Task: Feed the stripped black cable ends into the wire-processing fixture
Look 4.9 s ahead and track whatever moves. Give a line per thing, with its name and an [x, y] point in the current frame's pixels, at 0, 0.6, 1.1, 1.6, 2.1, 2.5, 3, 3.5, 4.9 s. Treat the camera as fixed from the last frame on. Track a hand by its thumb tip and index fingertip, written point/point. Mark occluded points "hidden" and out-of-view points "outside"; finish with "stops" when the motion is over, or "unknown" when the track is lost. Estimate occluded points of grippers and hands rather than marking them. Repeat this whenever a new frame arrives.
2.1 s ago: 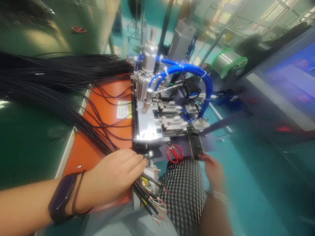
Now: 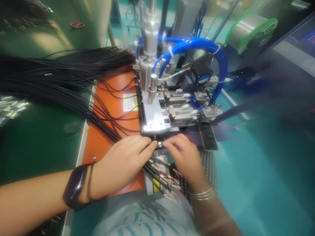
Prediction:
left hand: [146, 153]/[157, 143] [140, 152]/[160, 144] [139, 154]/[160, 145] [144, 154]/[154, 146] [136, 163]/[146, 148] [135, 160]/[144, 150] [138, 149]/[148, 142] [144, 161]/[146, 157] [134, 157]/[140, 157]
right hand: [165, 142]/[165, 148] [164, 146]/[164, 149] [165, 143]/[163, 145] [164, 142]/[159, 139] [164, 143]/[163, 144] [167, 149]/[164, 141] [162, 158]/[158, 153] [164, 147]/[163, 148] [168, 163]/[163, 158]

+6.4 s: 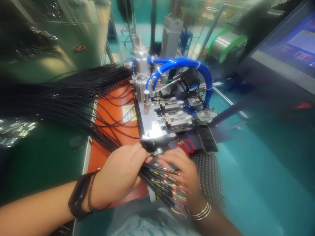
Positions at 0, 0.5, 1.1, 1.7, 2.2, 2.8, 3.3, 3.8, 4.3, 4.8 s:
bundle of black cables with stripped ends: [110, 145] [112, 145] [116, 143] [116, 143] [117, 145] [117, 145] [117, 144] [116, 144] [114, 149] [113, 148]
left hand: [146, 160]/[144, 163] [142, 162]/[144, 166] [145, 159]/[155, 152] [146, 160]/[156, 153] [146, 160]/[160, 152] [145, 160]/[160, 151] [144, 159]/[159, 152] [141, 160]/[147, 156] [139, 171]/[147, 157] [139, 166]/[144, 161]
right hand: [161, 162]/[157, 161] [158, 158]/[152, 159] [164, 151]/[162, 154] [163, 150]/[162, 151] [164, 148]/[163, 149] [164, 149]/[163, 150] [162, 148]/[160, 148] [162, 147]/[162, 149] [164, 150]/[161, 152] unknown

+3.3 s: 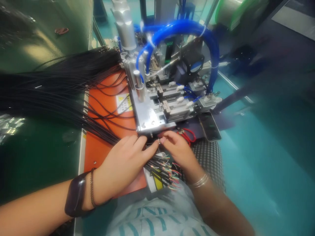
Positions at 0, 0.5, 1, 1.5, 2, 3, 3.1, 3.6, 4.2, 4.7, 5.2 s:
bundle of black cables with stripped ends: [110, 138] [108, 137] [108, 143] [107, 141] [107, 143] [103, 140] [103, 141] [103, 142] [99, 141] [101, 138] [99, 135]
left hand: [141, 152]/[157, 143] [138, 152]/[145, 148] [136, 164]/[144, 149] [136, 158]/[142, 153] [134, 159]/[142, 155] [122, 164]/[137, 151] [121, 167]/[134, 157] [138, 170]/[147, 155] [139, 155]/[151, 148] [137, 153]/[144, 155] [138, 150]/[145, 143]

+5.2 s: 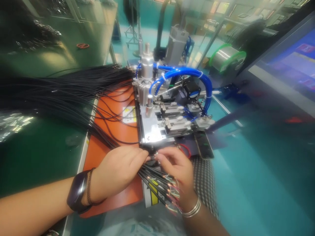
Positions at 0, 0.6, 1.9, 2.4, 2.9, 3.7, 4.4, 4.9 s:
bundle of black cables with stripped ends: [109, 142] [108, 145] [113, 146] [114, 149] [112, 146] [110, 151] [109, 145] [107, 146]
left hand: [141, 160]/[148, 155] [141, 161]/[140, 165] [140, 163]/[158, 155] [139, 164]/[159, 154] [135, 162]/[142, 160] [135, 169]/[142, 164] [135, 161]/[143, 156] [140, 169]/[147, 161]
right hand: [158, 156]/[158, 153] [155, 157]/[153, 155] [161, 155]/[161, 158] [161, 152]/[161, 156] [161, 151]/[159, 152] [162, 155]/[160, 157] [158, 177]/[152, 173] [162, 168]/[159, 166]

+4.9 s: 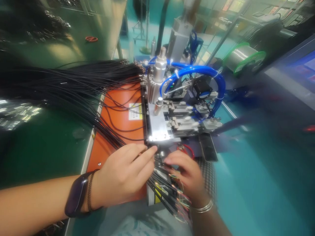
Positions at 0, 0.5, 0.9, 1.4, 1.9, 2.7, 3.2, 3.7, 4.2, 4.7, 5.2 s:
bundle of black cables with stripped ends: [115, 142] [116, 148] [108, 134] [107, 150] [105, 158] [101, 174] [105, 156] [119, 139] [118, 142] stops
left hand: [146, 167]/[154, 159] [150, 176]/[160, 165] [128, 155]/[135, 152] [103, 148]/[114, 142] unknown
right hand: [168, 167]/[165, 165] [165, 164]/[161, 165] [174, 179]/[170, 185] [196, 164]/[196, 170] [185, 173]/[180, 168] [160, 198]/[147, 195] [161, 184]/[158, 189] [171, 157]/[167, 156] [165, 155]/[162, 158] [166, 156]/[164, 148] [167, 156]/[168, 155]

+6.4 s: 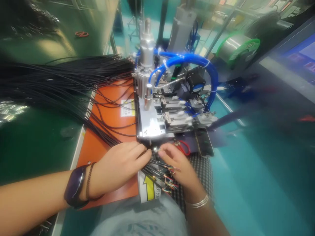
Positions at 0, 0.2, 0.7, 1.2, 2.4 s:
bundle of black cables with stripped ends: [109, 140] [109, 139] [109, 140] [111, 142] [107, 148]
left hand: [142, 158]/[150, 153] [142, 158]/[148, 154] [139, 157]/[148, 153] [135, 158]/[155, 151] [132, 171]/[140, 157]

